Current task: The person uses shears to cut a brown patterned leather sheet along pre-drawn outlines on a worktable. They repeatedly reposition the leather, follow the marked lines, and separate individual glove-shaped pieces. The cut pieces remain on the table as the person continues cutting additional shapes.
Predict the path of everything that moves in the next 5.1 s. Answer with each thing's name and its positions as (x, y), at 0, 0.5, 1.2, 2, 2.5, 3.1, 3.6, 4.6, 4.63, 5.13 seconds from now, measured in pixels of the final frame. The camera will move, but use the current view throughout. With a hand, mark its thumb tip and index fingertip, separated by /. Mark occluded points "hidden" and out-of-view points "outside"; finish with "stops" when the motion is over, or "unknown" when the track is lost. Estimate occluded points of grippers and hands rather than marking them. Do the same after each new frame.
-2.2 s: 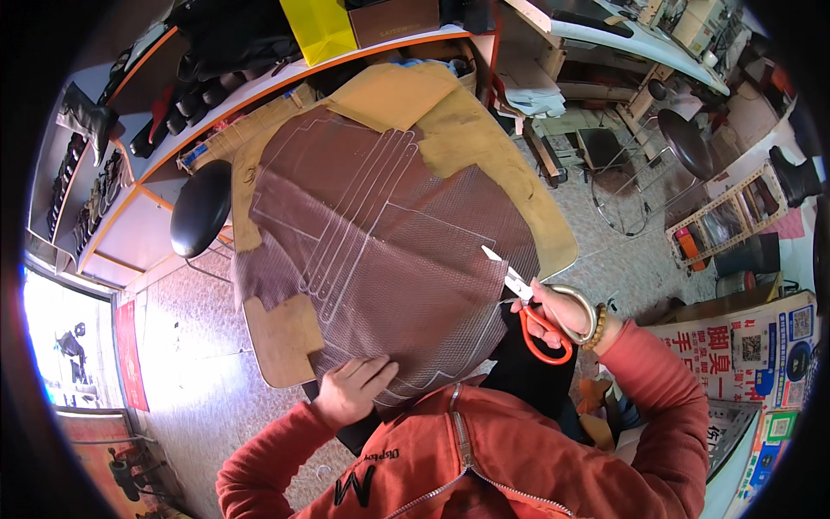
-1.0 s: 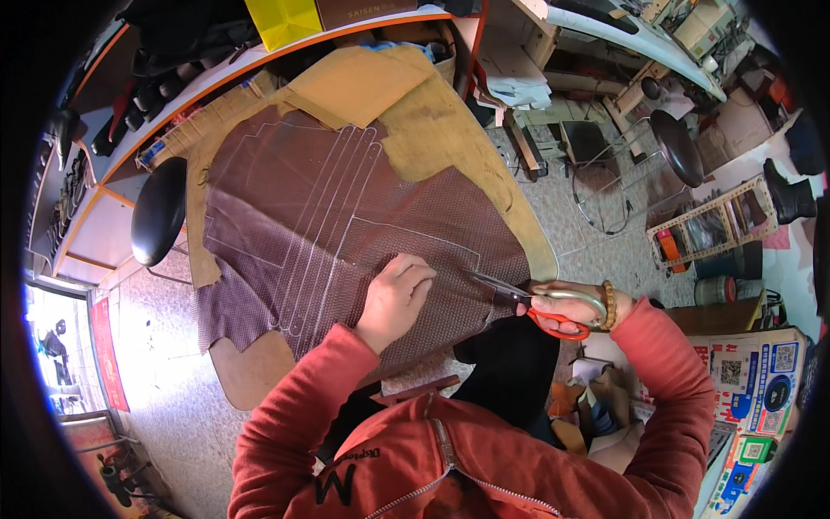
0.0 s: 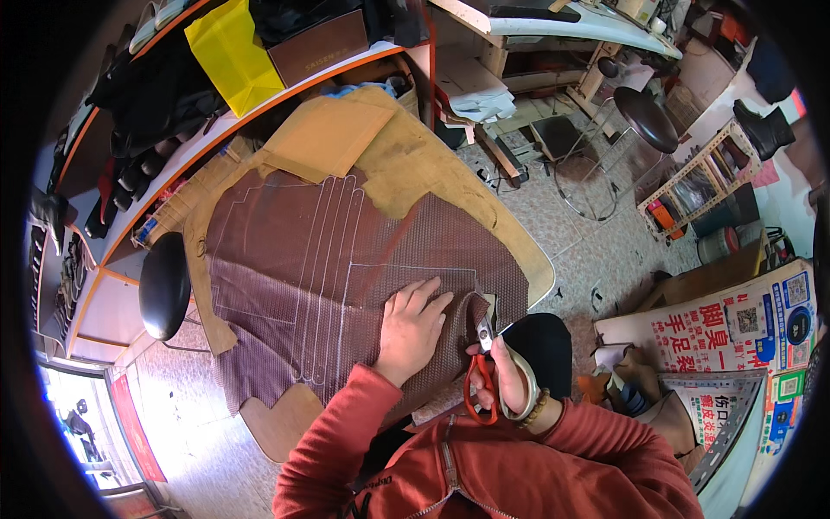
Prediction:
red-handled metal shears: (488, 348) (484, 346) (485, 339) (487, 331) (488, 330) (489, 331) (501, 331) (512, 326) stops
brown patterned leather sheet: (357, 283) (353, 282) (354, 285) (353, 286) (354, 286) (355, 287) (329, 333) (359, 354) stops
left hand: (441, 318)/(448, 294) (458, 331)/(455, 295) (456, 330)/(454, 289) (457, 330)/(451, 286) (456, 331)/(450, 287) (457, 330)/(450, 289) (421, 439)/(423, 411) (418, 436)/(431, 421) (419, 436)/(432, 421) (429, 439)/(443, 436)

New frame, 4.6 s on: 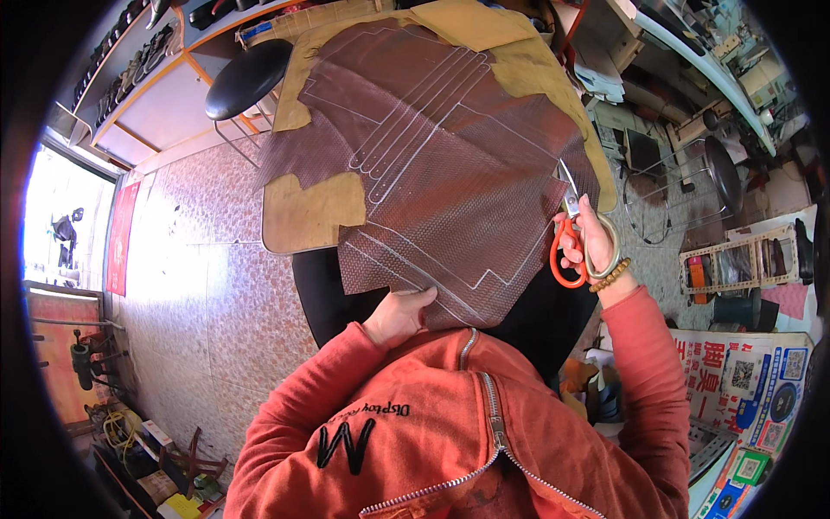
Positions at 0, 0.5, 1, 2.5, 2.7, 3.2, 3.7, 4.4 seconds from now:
red-handled metal shears: (573, 217) (572, 217) (572, 219) (500, 268) (501, 268) (503, 267) (500, 262) (498, 259)
brown patterned leather sheet: (434, 163) (435, 163) (434, 157) (382, 147) stops
left hand: (433, 290)/(450, 284) (440, 298)/(452, 305) (438, 300)/(450, 306) outside/(114, 443) (381, 238)/(360, 201) (462, 227)/(459, 217) stops
right hand: (586, 193)/(558, 219) (587, 197)/(557, 222) (587, 201)/(558, 225) (507, 268)/(487, 281) (509, 267)/(487, 282) (504, 269)/(492, 284) (496, 264)/(488, 277) (495, 259)/(500, 280)

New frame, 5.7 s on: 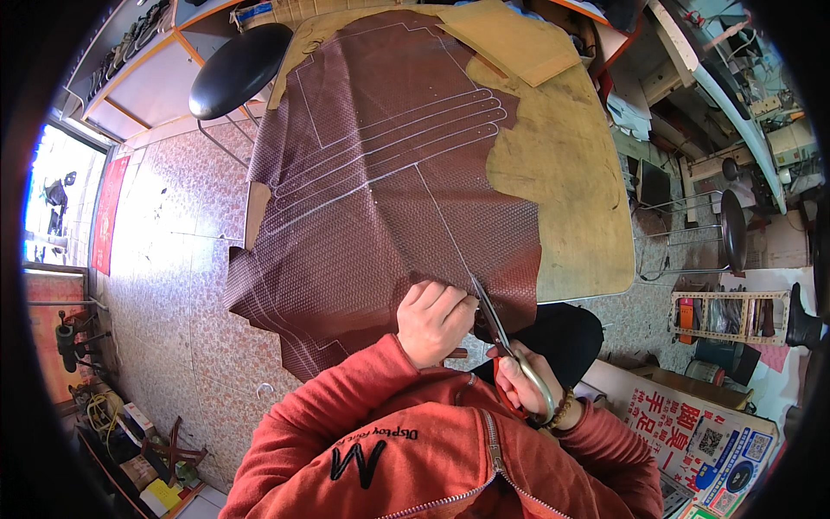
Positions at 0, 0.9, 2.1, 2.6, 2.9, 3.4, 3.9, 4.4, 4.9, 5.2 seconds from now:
red-handled metal shears: (503, 344) (499, 332) (493, 322) (494, 324) (491, 322) (486, 311) (485, 311) (480, 300) stops
brown patterned leather sheet: (386, 200) (385, 201) hidden (383, 204) (382, 203) (382, 205) (383, 207) (381, 212) stops
right hand: (500, 357)/(491, 358) (494, 344)/(484, 344) (485, 330)/(482, 339) (485, 337)/(482, 340) (484, 332)/(482, 343) (478, 319)/(482, 333) (477, 324)/(483, 339) (472, 313)/(473, 321) stops

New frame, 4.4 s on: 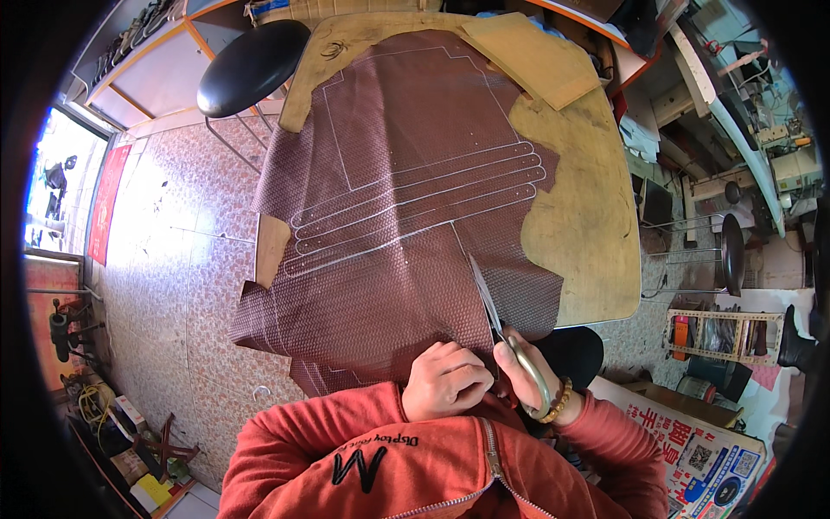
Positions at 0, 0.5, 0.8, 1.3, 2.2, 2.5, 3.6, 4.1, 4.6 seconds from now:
red-handled metal shears: (501, 331) (497, 332) (498, 333) (494, 325) (493, 318) (493, 319) (491, 314) (491, 314) (502, 339)
left hand: (484, 378)/(484, 377) (483, 380)/(483, 382) (482, 382)/(482, 382) (480, 387)/(480, 388) (479, 393)/(479, 393) (478, 393)/(478, 393) (477, 395)/(479, 394) (477, 394)/(479, 393) (302, 323)/(292, 315)
right hand: (495, 344)/(492, 349) (493, 345)/(492, 350) (492, 346)/(492, 355) (489, 339)/(490, 345) (485, 329)/(487, 340) (483, 331)/(486, 339) (487, 319)/(486, 341) (486, 322)/(486, 340) (505, 343)/(499, 368)

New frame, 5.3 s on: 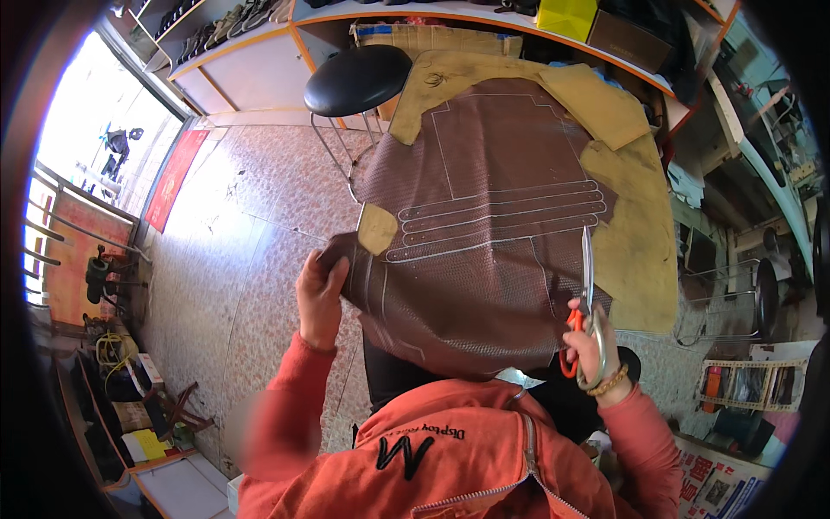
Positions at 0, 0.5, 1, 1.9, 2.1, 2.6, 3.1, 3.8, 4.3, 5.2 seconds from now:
red-handled metal shears: (587, 311) (630, 261) (618, 286) (513, 344) (514, 342) (507, 326) (510, 326) (503, 323) (501, 323) (507, 331)
brown patterned leather sheet: (480, 234) (506, 198) (514, 185) (503, 210) (501, 204) (500, 202) stops
left hand: (344, 260)/(345, 251) (409, 185)/(387, 156) (548, 239)/(559, 244) (440, 262)/(416, 242) (449, 270)/(423, 228) (457, 284)/(450, 248) (460, 286)/(447, 244) (456, 288)/(433, 230) (454, 290)/(432, 228) (449, 291)/(429, 234)
right hand: (568, 335)/(571, 308) (613, 260)/(615, 255) (601, 291)/(599, 282) (512, 377)/(510, 350) (508, 364)/(502, 345) (508, 342)/(493, 332) (510, 342)/(498, 332) (506, 343)/(494, 337) (505, 342)/(495, 338) (503, 352)/(501, 351)

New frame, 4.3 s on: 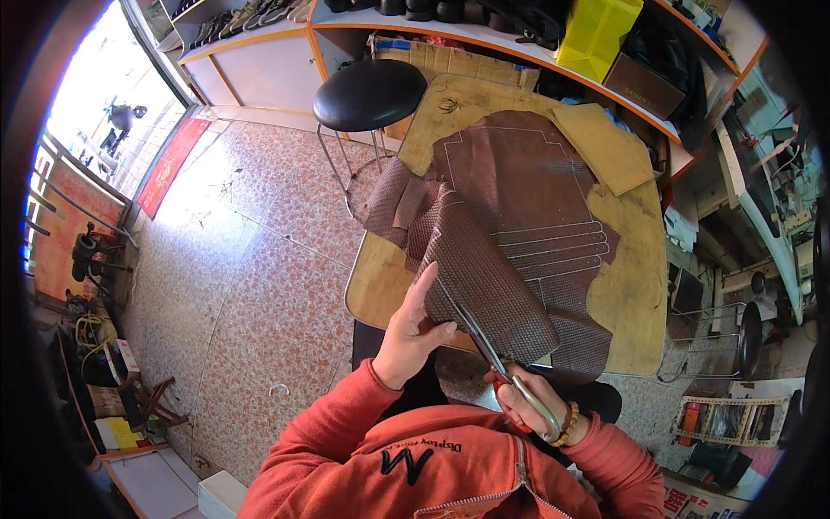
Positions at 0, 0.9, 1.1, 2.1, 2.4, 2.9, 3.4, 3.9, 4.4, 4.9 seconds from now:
red-handled metal shears: (498, 366) (502, 372) (499, 370) (488, 358) (488, 359) (480, 360) (475, 356) (479, 359) (468, 354) (468, 355)
brown patterned leather sheet: (503, 243) (502, 243) (500, 242) (492, 243) (492, 243) (486, 244) (484, 245) (482, 246) (475, 247) (473, 246)
right hand: (503, 386)/(490, 378) (498, 394)/(494, 390) (497, 392)/(490, 382) (486, 380)/(482, 378) (484, 383)/(483, 380) (478, 380)/(475, 371) (471, 375)/(471, 367) (471, 380)/(475, 377) (457, 373)/(464, 362) (456, 372)/(469, 368)

